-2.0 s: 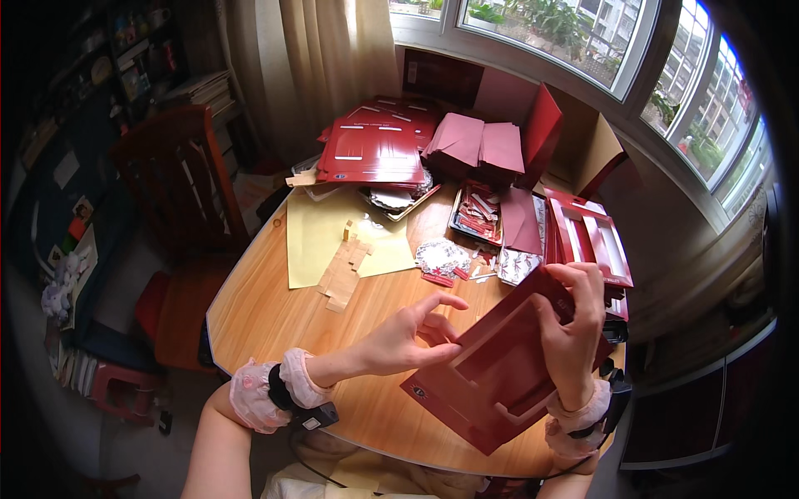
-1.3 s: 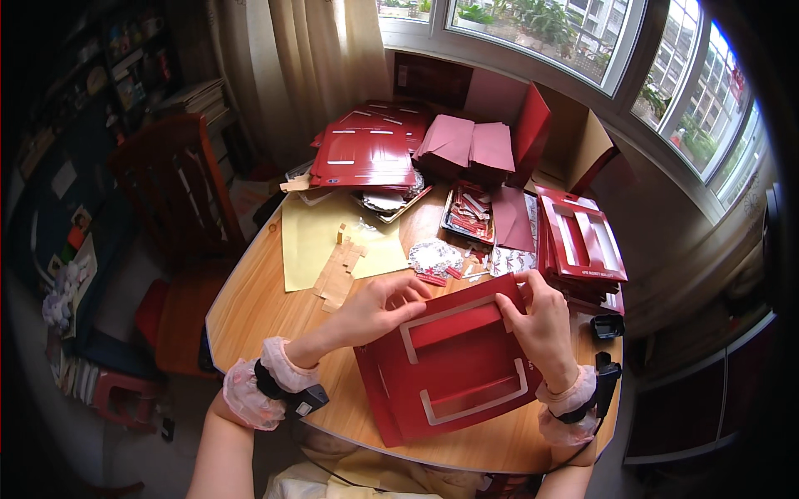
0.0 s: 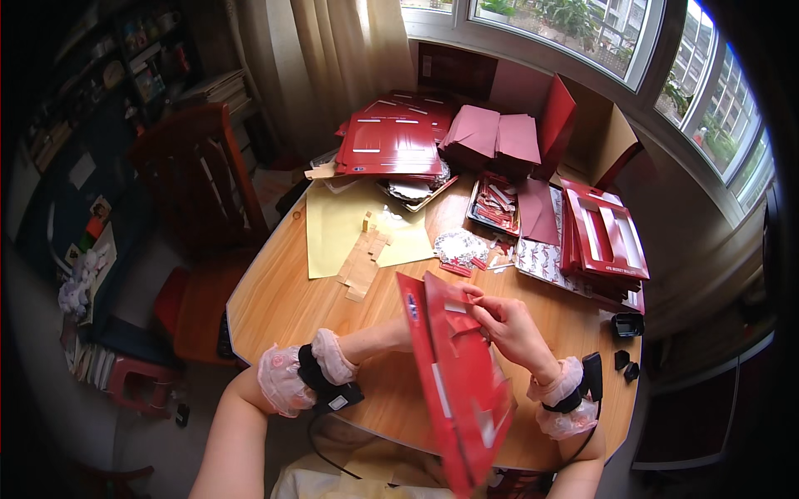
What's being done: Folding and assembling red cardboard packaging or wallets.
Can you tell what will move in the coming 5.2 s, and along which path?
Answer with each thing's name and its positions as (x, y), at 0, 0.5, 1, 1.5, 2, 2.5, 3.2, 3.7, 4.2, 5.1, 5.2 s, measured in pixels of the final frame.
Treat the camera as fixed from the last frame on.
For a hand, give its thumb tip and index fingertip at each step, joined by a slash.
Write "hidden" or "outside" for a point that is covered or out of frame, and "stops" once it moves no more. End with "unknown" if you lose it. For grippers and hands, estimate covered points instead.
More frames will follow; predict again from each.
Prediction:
red cardboard wallet package: (459, 377) (440, 381) (439, 388) (457, 389) (451, 390) (449, 399) (458, 404) (461, 412) (456, 410) (463, 405) (463, 405)
left hand: (463, 333)/(481, 309) (459, 319)/(471, 305) (462, 310)/(473, 304) (456, 330)/(476, 298) (460, 339)/(478, 296) (464, 344)/(486, 317) (458, 315)/(465, 321) (454, 331)/(480, 340) (453, 325)/(478, 331) (454, 317)/(479, 323) (454, 318)/(478, 323)
right hand: (473, 309)/(467, 310) (472, 310)/(468, 313) (473, 314)/(472, 315) (479, 320)/(484, 297) (481, 320)/(490, 287) (471, 341)/(484, 307) (469, 355)/(484, 315) (461, 367)/(471, 325) (462, 362)/(471, 323) (473, 351)/(474, 317) (473, 351)/(475, 318)

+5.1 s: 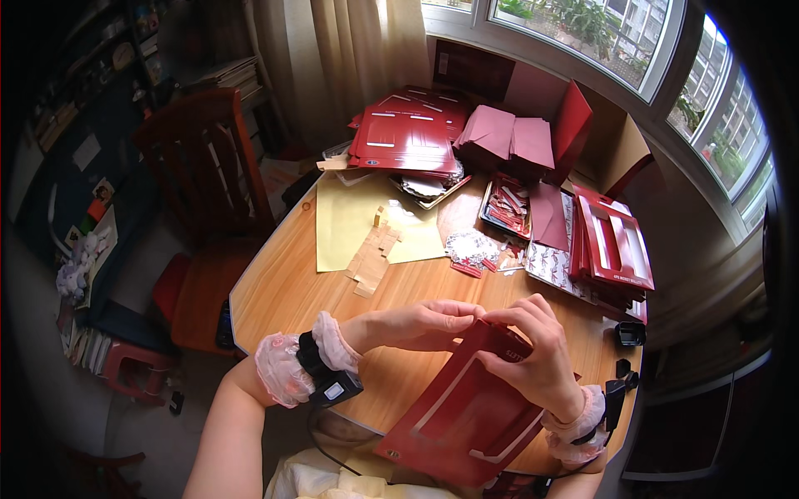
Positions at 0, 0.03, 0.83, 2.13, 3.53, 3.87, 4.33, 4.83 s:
red cardboard wallet package: (472, 407) (472, 407) (475, 405) (480, 400) (454, 419) (454, 405) (456, 396) (466, 396)
left hand: (467, 318)/(491, 325) (468, 319)/(491, 325) (476, 316)/(492, 323) (482, 344)/(490, 305) (467, 334)/(468, 324) (468, 324)/(480, 314) (472, 334)/(485, 309) (473, 337)/(486, 310)
right hand: (485, 353)/(489, 320) (485, 353)/(489, 320) (490, 350)/(493, 312) (493, 333)/(498, 311) (479, 339)/(485, 341) (481, 325)/(483, 331) (482, 319)/(479, 326) (482, 317)/(479, 324)

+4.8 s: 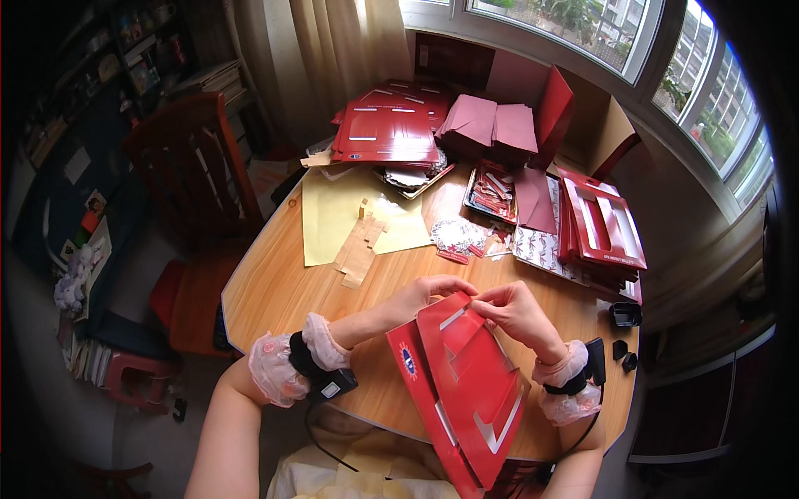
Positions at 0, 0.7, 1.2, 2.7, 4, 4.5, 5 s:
red cardboard wallet package: (459, 384) (456, 401) (463, 399) (462, 400) (458, 400) stops
left hand: (462, 324)/(474, 296) (453, 330)/(459, 309) (448, 338)/(456, 320) (455, 328)/(456, 314) (460, 339)/(459, 320) (456, 332)/(455, 316) (459, 332)/(456, 316)
right hand: (471, 303)/(469, 311) (458, 331)/(468, 319) (456, 331)/(471, 315) (474, 338)/(479, 324) (468, 339)/(472, 315) (482, 346)/(486, 325) (506, 354)/(509, 330)

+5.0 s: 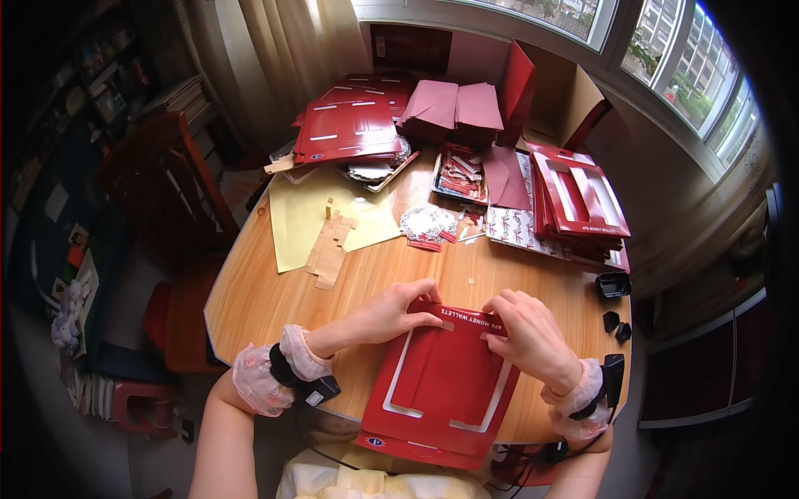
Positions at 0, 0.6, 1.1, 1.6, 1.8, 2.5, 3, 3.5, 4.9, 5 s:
left hand: (439, 321)/(435, 305) (439, 332)/(451, 311) (445, 337)/(456, 318) (436, 339)/(458, 317) (435, 341)/(464, 320) (434, 334)/(458, 317) (430, 335)/(455, 317) (422, 324)/(445, 304) (425, 329)/(451, 310) (426, 329)/(448, 310)
right hand: (490, 338)/(490, 314) (490, 338)/(491, 319) (487, 343)/(488, 328) (482, 342)/(482, 323) (479, 343)/(479, 324) (475, 340)/(484, 323) (479, 330)/(481, 326) (488, 315)/(487, 303) (481, 324)/(482, 313) (484, 324)/(483, 310)

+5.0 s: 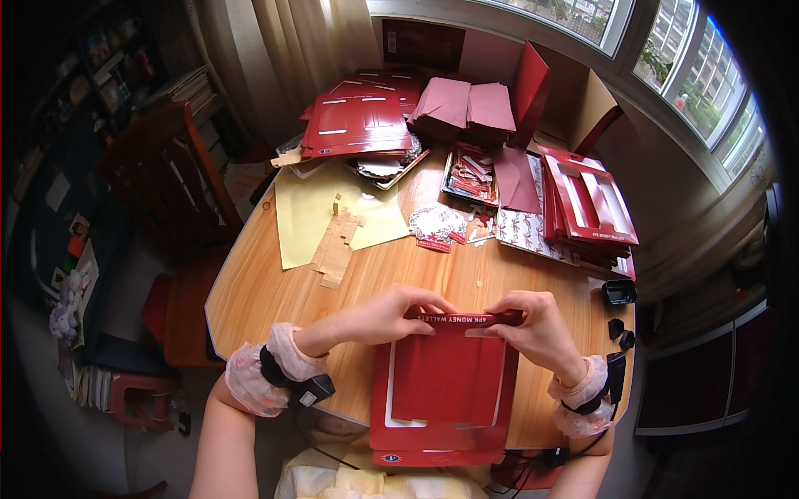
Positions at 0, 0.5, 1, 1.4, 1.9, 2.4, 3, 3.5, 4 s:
red cardboard wallet package: (446, 389) (430, 394) (422, 387) (421, 388) (421, 395) (416, 394) (412, 392) (412, 395) (410, 386)
left hand: (433, 331)/(456, 312) (458, 336)/(465, 314) (455, 327)/(456, 312) (455, 331)/(456, 316) (456, 338)/(465, 322) (451, 338)/(457, 323) (439, 340)/(453, 322) (441, 344)/(457, 325) (442, 333)/(452, 308)
right hand: (492, 327)/(492, 313) (477, 332)/(477, 319) (481, 337)/(485, 311) (481, 335)/(491, 319) (481, 339)/(489, 328) (477, 335)/(479, 327) (505, 329)/(491, 320) (501, 334)/(484, 329) (495, 320)/(479, 323)

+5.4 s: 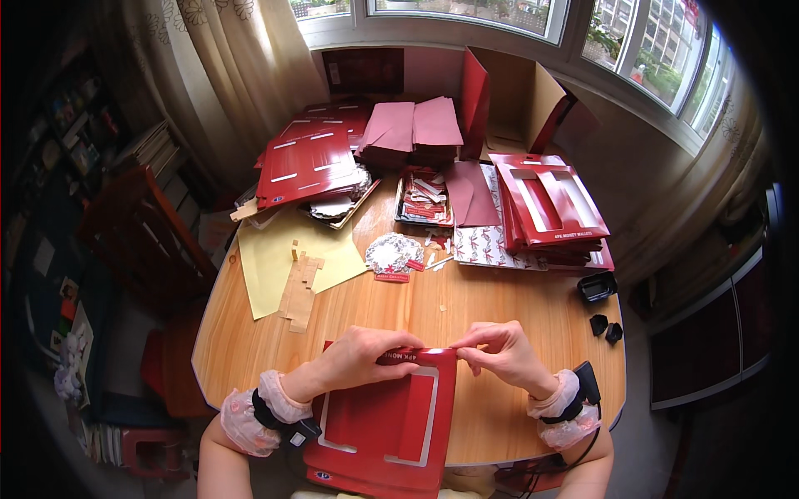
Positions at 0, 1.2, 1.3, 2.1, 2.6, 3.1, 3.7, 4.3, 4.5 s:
red cardboard wallet package: (383, 422) (399, 440) (399, 440) (394, 433) (392, 417) (393, 415) (392, 416) (399, 425) (400, 427)
left hand: (414, 370)/(420, 346) (433, 402)/(419, 384) (434, 403)/(420, 384) (431, 390)/(417, 372) (416, 362)/(400, 347) (413, 359)/(398, 345) (414, 359)/(399, 346) (425, 374)/(421, 351) (425, 376)/(425, 354)
right hand: (459, 352)/(450, 351) (458, 392)/(450, 382) (457, 391)/(451, 381) (462, 383)/(466, 378) (454, 361)/(465, 331) (455, 354)/(467, 327) (455, 355)/(465, 334) (454, 371)/(465, 354) (456, 374)/(466, 360)

